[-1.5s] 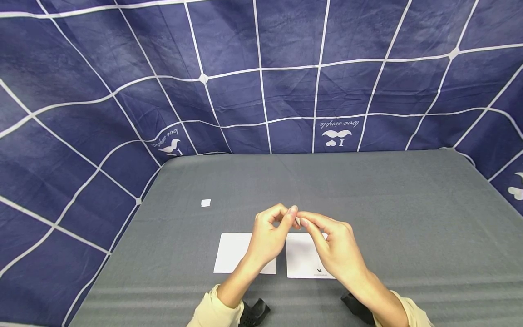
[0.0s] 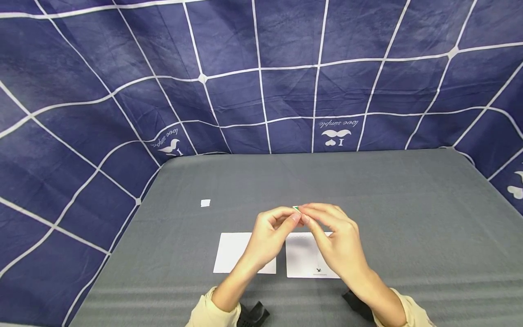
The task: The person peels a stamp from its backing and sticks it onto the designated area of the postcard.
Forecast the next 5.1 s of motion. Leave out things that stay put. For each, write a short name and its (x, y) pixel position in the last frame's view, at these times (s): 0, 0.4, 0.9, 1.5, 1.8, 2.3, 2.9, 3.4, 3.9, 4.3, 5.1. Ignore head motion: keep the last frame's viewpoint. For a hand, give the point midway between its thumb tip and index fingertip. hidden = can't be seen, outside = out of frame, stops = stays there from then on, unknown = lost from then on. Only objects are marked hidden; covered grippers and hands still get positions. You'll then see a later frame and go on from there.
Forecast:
green postage stamp: (297, 208) (295, 209) (292, 212) (290, 213) (291, 214) (291, 213) (291, 215) (292, 216) (297, 223) stops
white stamp backing paper: (296, 209) (295, 211) (292, 214) hidden hidden hidden (291, 216) (292, 218) (296, 222) (294, 227) hidden
right hand: (299, 215) (299, 218) (296, 221) (294, 223) (293, 223) (294, 224) (294, 225) (296, 224) (296, 226) stops

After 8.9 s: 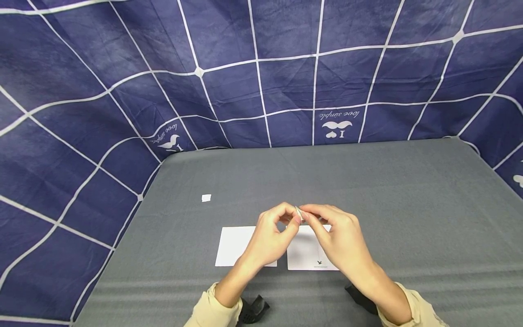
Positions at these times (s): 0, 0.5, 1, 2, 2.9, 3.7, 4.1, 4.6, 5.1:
green postage stamp: (299, 212) (298, 211) (299, 212) (303, 210) (305, 209) (312, 202) (311, 202) (308, 205) (304, 207)
white stamp backing paper: (298, 213) (297, 213) (297, 214) (300, 215) (301, 216) (296, 210) (265, 189) (227, 192) (206, 197)
left hand: (299, 222) (297, 223) (295, 223) (298, 224) (300, 225) (293, 219) (262, 198) (221, 198) (199, 203)
right hand: (300, 215) (298, 214) (298, 213) (303, 211) (307, 208) (315, 201) (315, 201) (311, 203) (308, 205)

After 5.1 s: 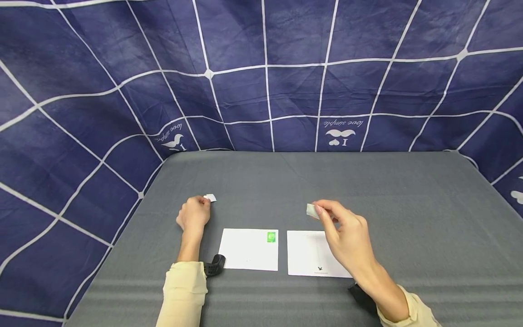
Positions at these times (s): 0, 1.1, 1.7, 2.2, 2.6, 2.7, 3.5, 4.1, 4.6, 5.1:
green postage stamp: (311, 211) (305, 211) (303, 209) (308, 218) (307, 217) (306, 221) (307, 224) (310, 229) (308, 227) (308, 223)
left hand: (201, 204) (301, 220) (299, 219) (302, 221) (298, 222) (298, 222) (299, 227) (302, 229) (303, 233) (303, 228)
right hand: (315, 209) (309, 214) (302, 220) (301, 221) (302, 218) (307, 220) (308, 226) (310, 231) (308, 228) (310, 225)

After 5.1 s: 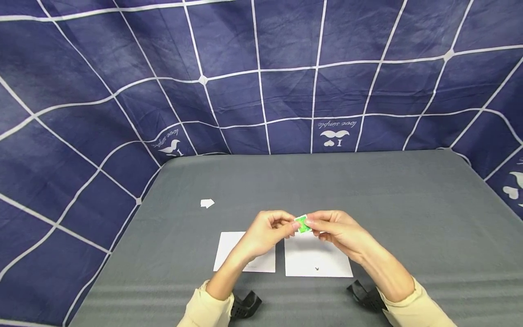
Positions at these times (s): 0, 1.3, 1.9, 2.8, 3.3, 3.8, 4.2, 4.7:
green postage stamp: (302, 223) (340, 233) (340, 238) stops
left hand: (297, 228) (300, 263) (300, 262) unknown
right hand: (304, 225) (340, 235) (341, 240) stops

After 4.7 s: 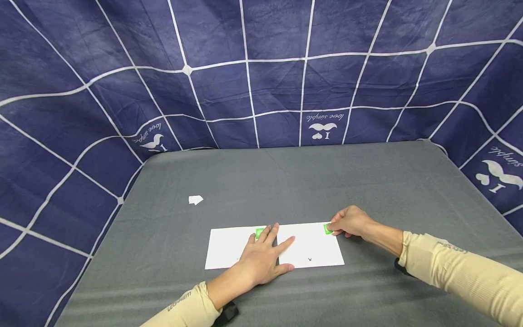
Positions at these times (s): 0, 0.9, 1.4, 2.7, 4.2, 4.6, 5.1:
right hand: (330, 232) (330, 232) (333, 222) (330, 225) (332, 223) (332, 224) (330, 227)

